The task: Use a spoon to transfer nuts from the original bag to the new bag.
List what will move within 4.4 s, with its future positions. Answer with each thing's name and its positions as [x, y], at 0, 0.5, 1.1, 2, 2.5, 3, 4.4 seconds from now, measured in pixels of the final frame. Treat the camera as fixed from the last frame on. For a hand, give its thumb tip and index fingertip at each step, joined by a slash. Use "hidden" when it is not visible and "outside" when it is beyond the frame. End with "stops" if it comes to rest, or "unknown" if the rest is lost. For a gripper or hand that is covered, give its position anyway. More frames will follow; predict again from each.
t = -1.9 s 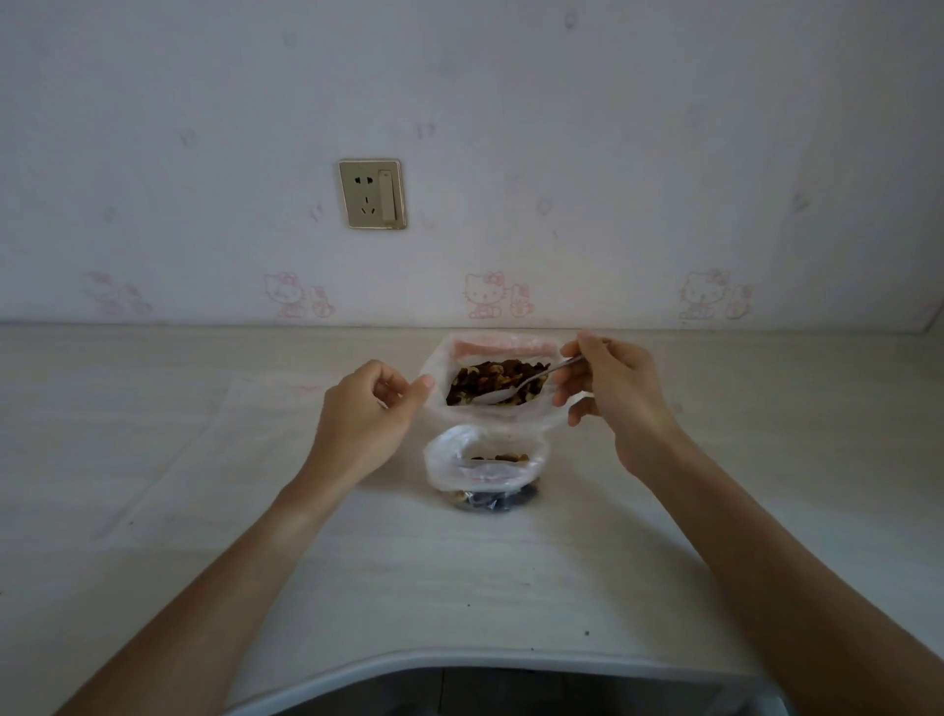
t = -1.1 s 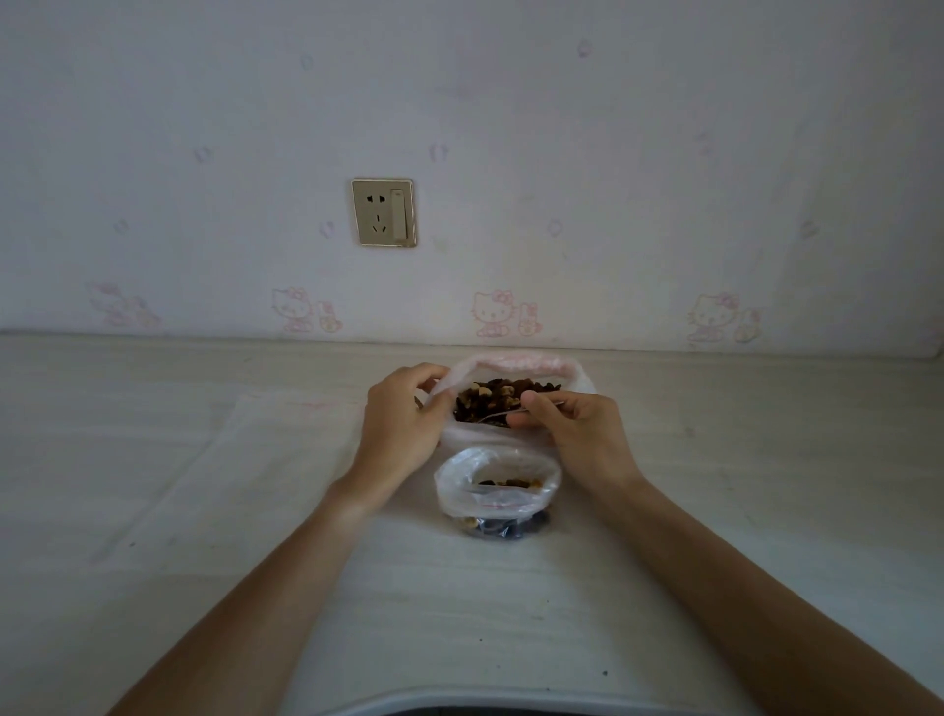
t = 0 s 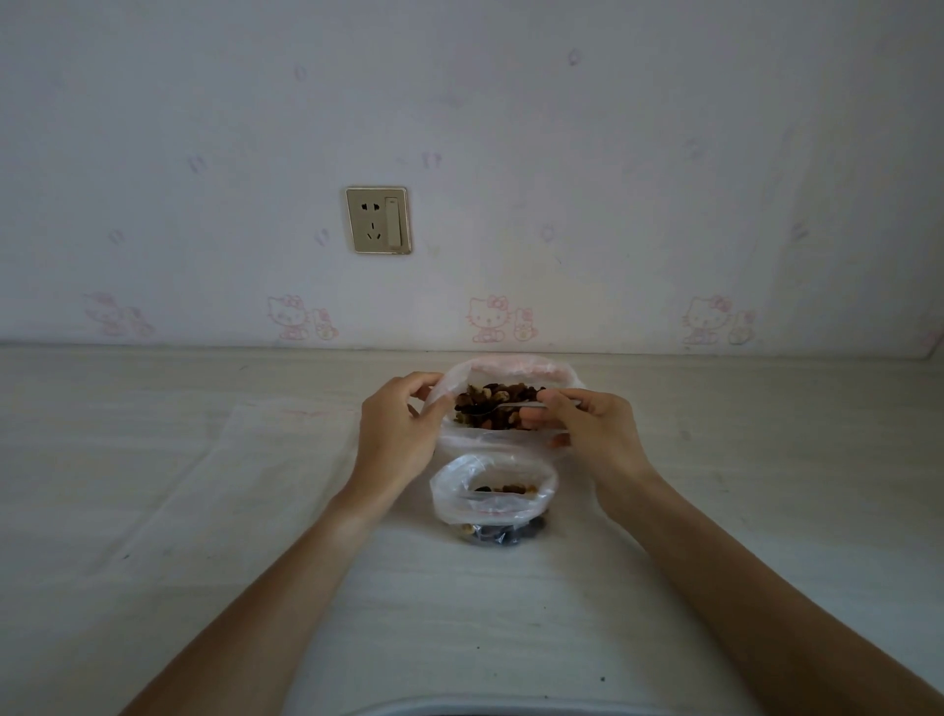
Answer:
metal spoon: [519, 404] [535, 395] [546, 407] [545, 408] [540, 402] [540, 413] [561, 395]
left hand: [448, 391]/[451, 374] [448, 389]/[448, 374] [452, 426]/[447, 467] [460, 432]/[455, 461] [454, 386]/[433, 415] [450, 412]/[449, 418] [449, 403]/[423, 423]
right hand: [547, 394]/[532, 399] [589, 369]/[564, 385] [593, 344]/[575, 380] [599, 342]/[580, 374] [575, 368]/[563, 388] [553, 381]/[546, 409] [618, 351]/[594, 376]

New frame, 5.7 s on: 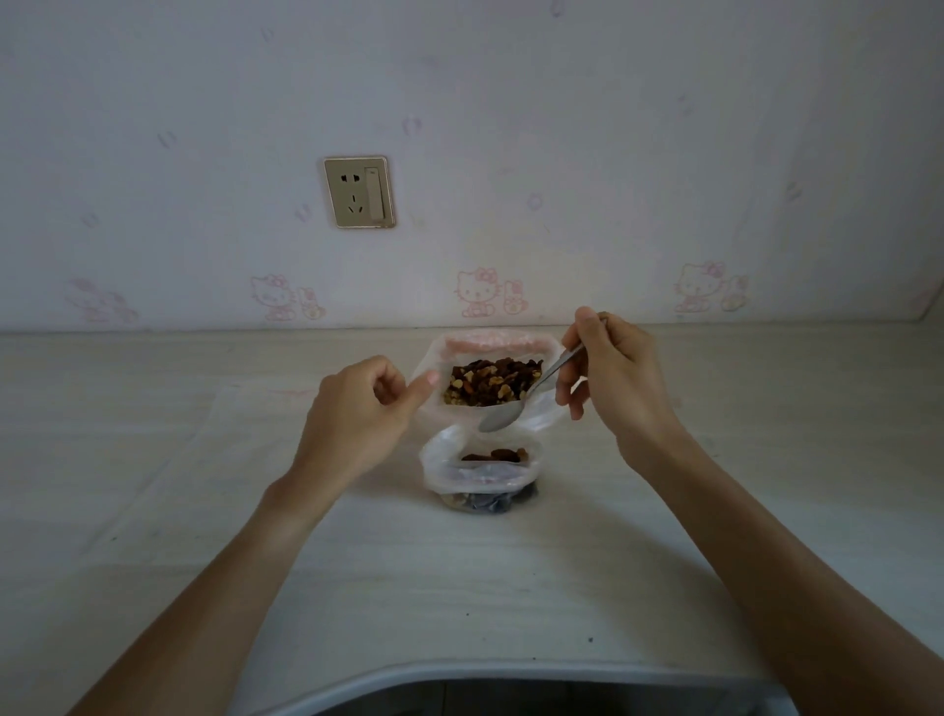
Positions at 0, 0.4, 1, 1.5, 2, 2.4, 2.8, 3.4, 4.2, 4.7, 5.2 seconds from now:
metal spoon: [537, 384] [534, 382] [503, 387] [503, 388] [529, 369] [545, 361] [519, 399] [531, 362] [496, 391] [497, 387] [503, 379]
left hand: [434, 373]/[403, 404] [437, 375]/[439, 387] [440, 383]/[447, 377] [441, 378]/[451, 378] [428, 364]/[438, 372] [455, 397]/[427, 429] [463, 417]/[468, 430] [456, 408]/[446, 422] [441, 360]/[451, 366] [449, 360]/[454, 356] [451, 358]/[454, 356]
right hand: [587, 312]/[565, 349] [570, 343]/[547, 370] [531, 366]/[517, 382] [525, 375]/[510, 380] [583, 349]/[557, 361] [608, 316]/[580, 340] [549, 326]/[537, 365] [597, 309]/[569, 342] [512, 378]/[502, 384] [515, 380]/[505, 381] [528, 373]/[515, 375]

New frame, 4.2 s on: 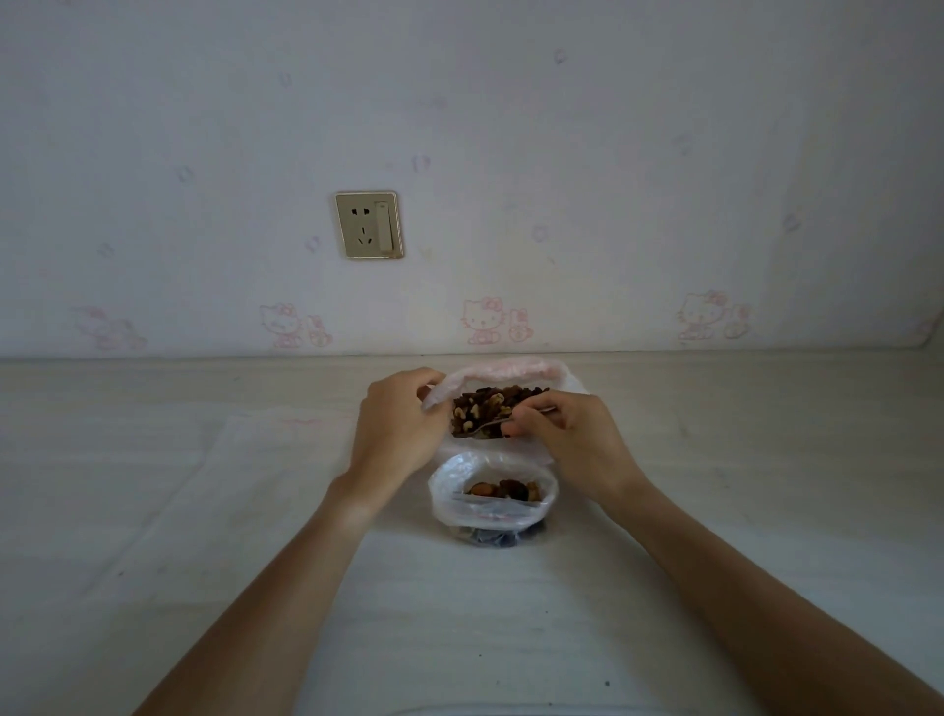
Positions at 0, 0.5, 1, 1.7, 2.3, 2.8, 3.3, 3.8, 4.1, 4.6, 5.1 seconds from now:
metal spoon: [504, 421] [505, 417] [511, 408] [560, 378] [537, 425] [533, 393] [514, 422] [508, 415] [513, 413] [538, 390] [556, 392]
left hand: [449, 390]/[459, 396] [457, 390]/[462, 386] [459, 388]/[462, 386] [436, 393]/[420, 386] [456, 458]/[460, 472] [443, 430]/[432, 459] [446, 396]/[452, 399] [447, 392]/[456, 387] [443, 393]/[452, 389] [445, 391]/[448, 382] [449, 436]/[432, 473]
right hand: [520, 408]/[510, 414] [523, 410]/[513, 411] [535, 402]/[523, 405] [596, 363]/[587, 363] [557, 395]/[551, 397] [577, 370]/[569, 375] [531, 404]/[522, 414] [528, 403]/[517, 409] [534, 401]/[524, 405] [575, 377]/[566, 380] [596, 371]/[586, 372]

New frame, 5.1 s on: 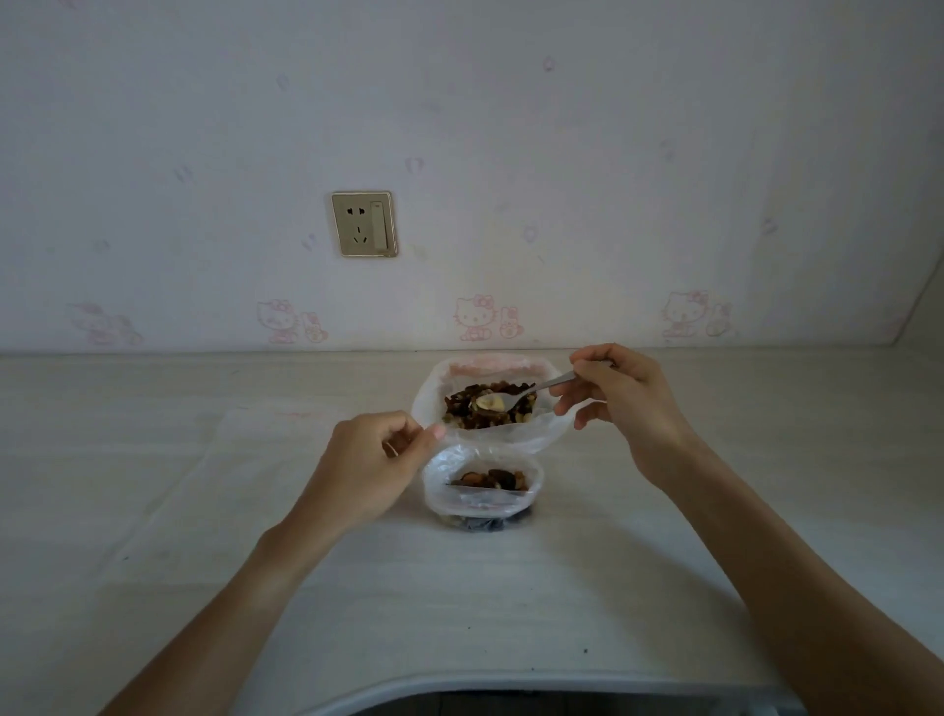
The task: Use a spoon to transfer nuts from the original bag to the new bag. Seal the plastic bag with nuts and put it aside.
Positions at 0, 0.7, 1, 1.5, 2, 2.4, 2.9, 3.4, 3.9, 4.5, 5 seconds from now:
metal spoon: [543, 385] [550, 455] [563, 412] [520, 406] [505, 414] [499, 411] [518, 403] [543, 387] [544, 438] [550, 401] [522, 424]
left hand: [441, 427]/[425, 462] [449, 447]/[453, 461] [442, 427]/[434, 459] [440, 413]/[431, 407] [439, 418]/[434, 408] [442, 411]/[436, 400] [437, 397]/[438, 386] [429, 395]/[406, 411] [453, 440]/[458, 456] [451, 439]/[455, 456] [460, 453]/[445, 491]
right hand: [581, 366]/[571, 367] [580, 438]/[570, 439] [607, 387]/[597, 389] [551, 383]/[544, 395] [532, 394]/[522, 409] [523, 397]/[515, 405] [549, 395]/[538, 400] [581, 377]/[571, 383] [579, 419]/[569, 427] [591, 386]/[584, 391] [548, 411]/[555, 419]

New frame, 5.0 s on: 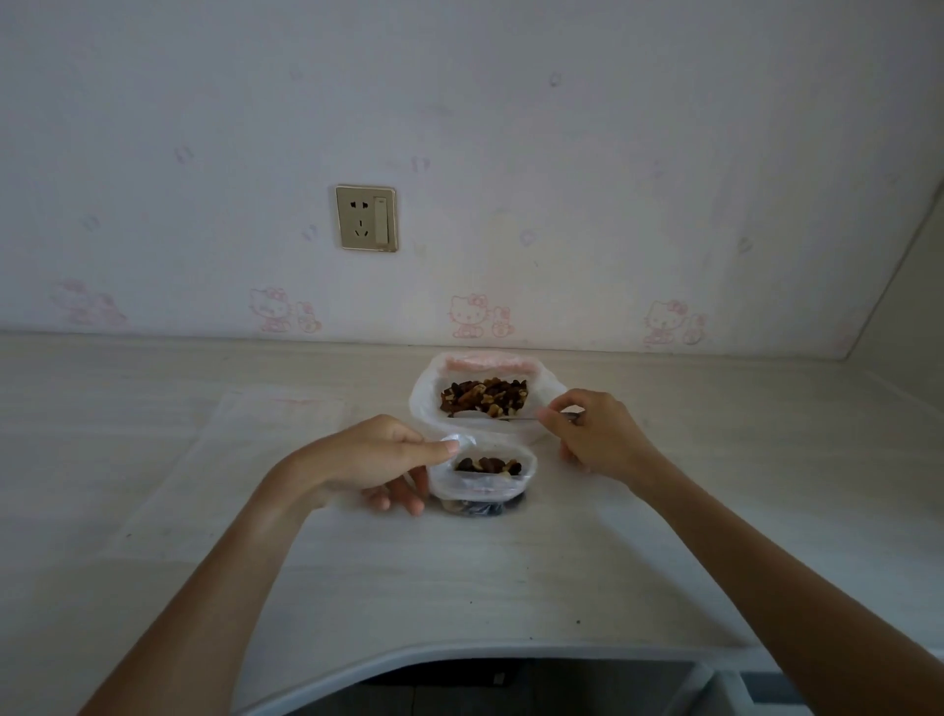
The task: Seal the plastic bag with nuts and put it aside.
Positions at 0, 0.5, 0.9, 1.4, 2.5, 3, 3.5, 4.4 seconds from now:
metal spoon: [516, 418] [557, 436] stops
small clear zip bag: [481, 474] [491, 472] [496, 462] [493, 456] [495, 452] [496, 455] [495, 456] [483, 446]
left hand: [463, 441]/[444, 478] [462, 448]/[462, 465] [467, 448]/[467, 441] [470, 430]/[470, 447] [488, 412]/[487, 433] [480, 404]/[479, 406] [502, 412]/[497, 402] [397, 373]/[434, 368]
right hand: [541, 406]/[547, 414] [542, 449]/[535, 470] [529, 454]/[540, 448] [533, 437]/[518, 440] [543, 405]/[528, 419] [530, 422]/[517, 422] [525, 429]/[514, 434] [555, 382]/[561, 381]

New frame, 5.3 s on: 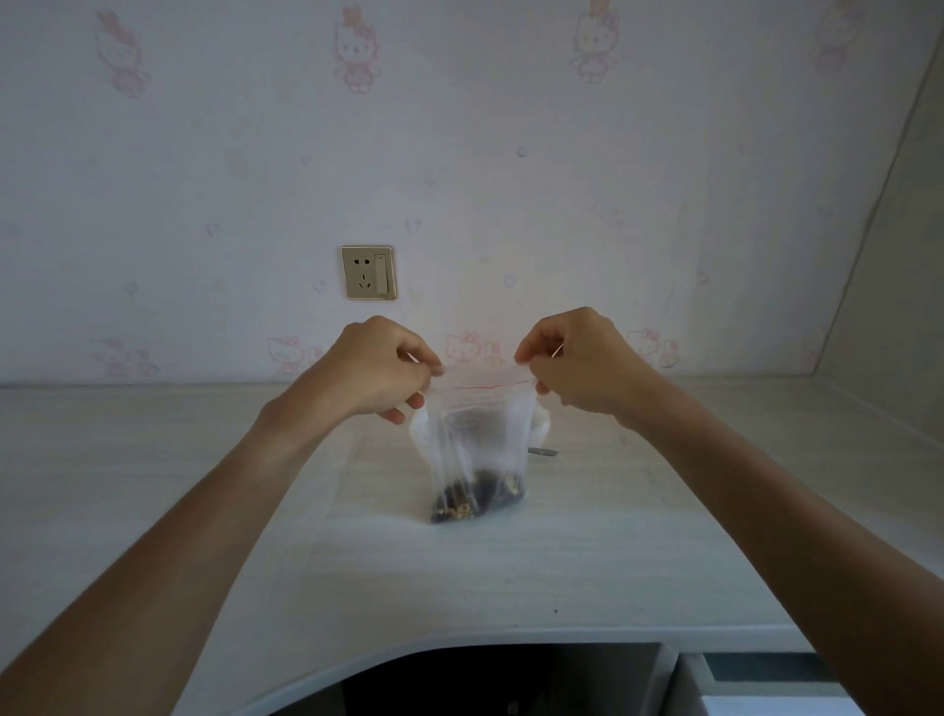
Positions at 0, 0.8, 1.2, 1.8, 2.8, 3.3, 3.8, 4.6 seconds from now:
small clear zip bag: [479, 447] [480, 458] [485, 450] [492, 452] [496, 460] [490, 460] [494, 452] [624, 368]
left hand: [415, 372]/[441, 373] [467, 407]/[474, 400] [474, 406]/[446, 390] [464, 407]/[433, 391] [476, 412]/[447, 392] [462, 470]/[445, 392] [481, 464]/[486, 473] [528, 511]/[538, 497]
right hand: [552, 360]/[520, 364] [506, 396]/[482, 390] [507, 410]/[513, 400] [511, 411]/[527, 391] [517, 403]/[561, 375] [531, 424]/[554, 364] [512, 470]/[503, 479] [647, 376]/[633, 385]

